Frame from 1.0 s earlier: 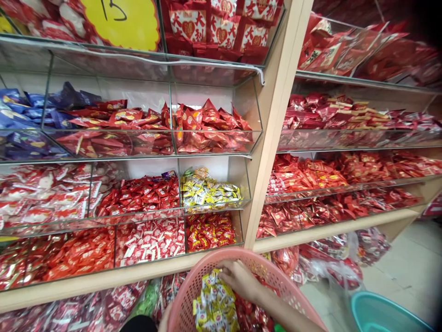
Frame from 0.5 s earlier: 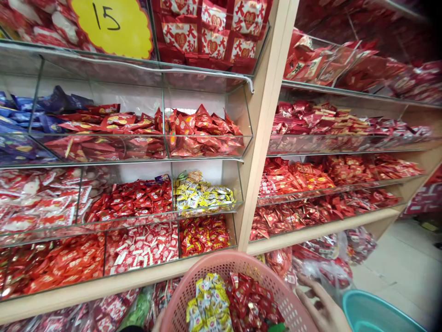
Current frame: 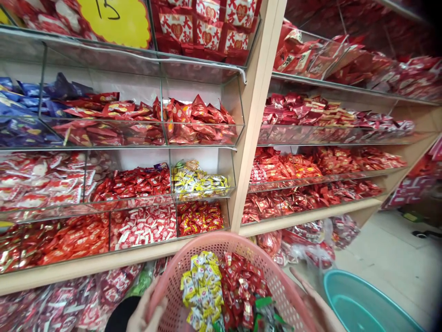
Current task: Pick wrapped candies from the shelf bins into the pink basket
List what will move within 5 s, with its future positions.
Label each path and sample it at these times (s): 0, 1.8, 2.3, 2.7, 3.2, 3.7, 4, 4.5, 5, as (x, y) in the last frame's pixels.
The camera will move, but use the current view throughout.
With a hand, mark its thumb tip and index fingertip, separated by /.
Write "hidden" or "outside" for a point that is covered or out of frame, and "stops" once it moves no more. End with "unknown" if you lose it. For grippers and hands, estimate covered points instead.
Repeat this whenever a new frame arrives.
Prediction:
pink perforated plastic basket: (229, 295) (213, 298) (217, 288) (215, 279) (216, 275) (219, 279) (221, 285) (219, 288) (215, 278)
yellow and white wrapped candy: hidden hidden hidden hidden hidden (214, 179) (218, 174) (216, 255) hidden
left hand: (165, 296)/(159, 278) (184, 253)/(186, 249) (187, 250)/(188, 245) (183, 251)/(182, 245) stops

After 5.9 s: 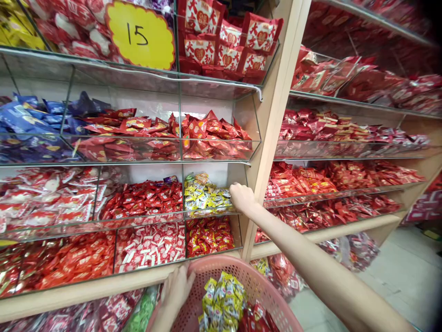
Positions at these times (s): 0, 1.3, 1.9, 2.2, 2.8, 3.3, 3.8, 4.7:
pink perforated plastic basket: (228, 307) (234, 320) (229, 313) (228, 309) (228, 308) (228, 308) (227, 307) (229, 317)
yellow and white wrapped candy: (229, 193) (228, 273) hidden hidden hidden hidden hidden hidden
yellow and white wrapped candy: hidden hidden hidden hidden hidden hidden (232, 191) (227, 242)
right hand: (236, 193)/(232, 194) (233, 273)/(234, 281) (222, 287)/(221, 289) (222, 258)/(220, 257) (232, 194)/(232, 194) (234, 191)/(232, 193) (238, 187)/(235, 188) (236, 238)/(237, 241)

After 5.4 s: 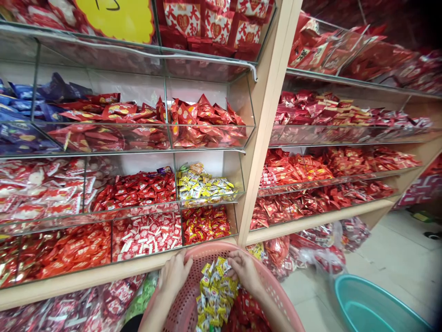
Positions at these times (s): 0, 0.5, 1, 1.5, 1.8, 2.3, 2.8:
pink perforated plastic basket: (224, 300) (226, 299) (225, 292) (229, 291) (227, 284) (229, 281) (226, 279)
right hand: (228, 256)/(231, 258) (235, 256)/(237, 258) (230, 259)/(231, 259) (231, 263)/(227, 256) (229, 261)/(223, 255) (226, 184)/(221, 181) (223, 185)/(216, 182)

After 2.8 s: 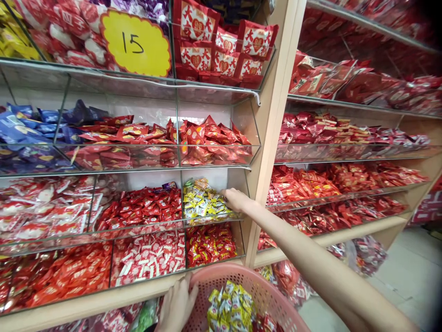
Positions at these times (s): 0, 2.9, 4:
pink perforated plastic basket: (235, 312) (230, 301) (233, 304)
right hand: (229, 202)/(222, 198) (212, 197)/(214, 196) (216, 197)/(212, 197)

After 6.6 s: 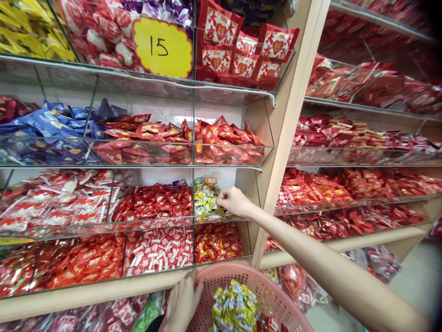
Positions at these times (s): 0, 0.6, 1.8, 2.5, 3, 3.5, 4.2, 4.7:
pink perforated plastic basket: (239, 310) (242, 321) (240, 311) (240, 311) (242, 323) outside (243, 328) (241, 318)
yellow and white wrapped candy: (215, 203) (238, 280) hidden hidden hidden hidden hidden hidden
yellow and white wrapped candy: hidden hidden hidden (212, 200) (215, 191) (228, 291) hidden hidden
right hand: (220, 201)/(221, 206) (247, 275)/(250, 286) (229, 264)/(229, 269) (215, 205)/(215, 200) (217, 195)/(219, 194) (235, 300)/(231, 298) (240, 328)/(234, 326) (229, 235)/(226, 235)

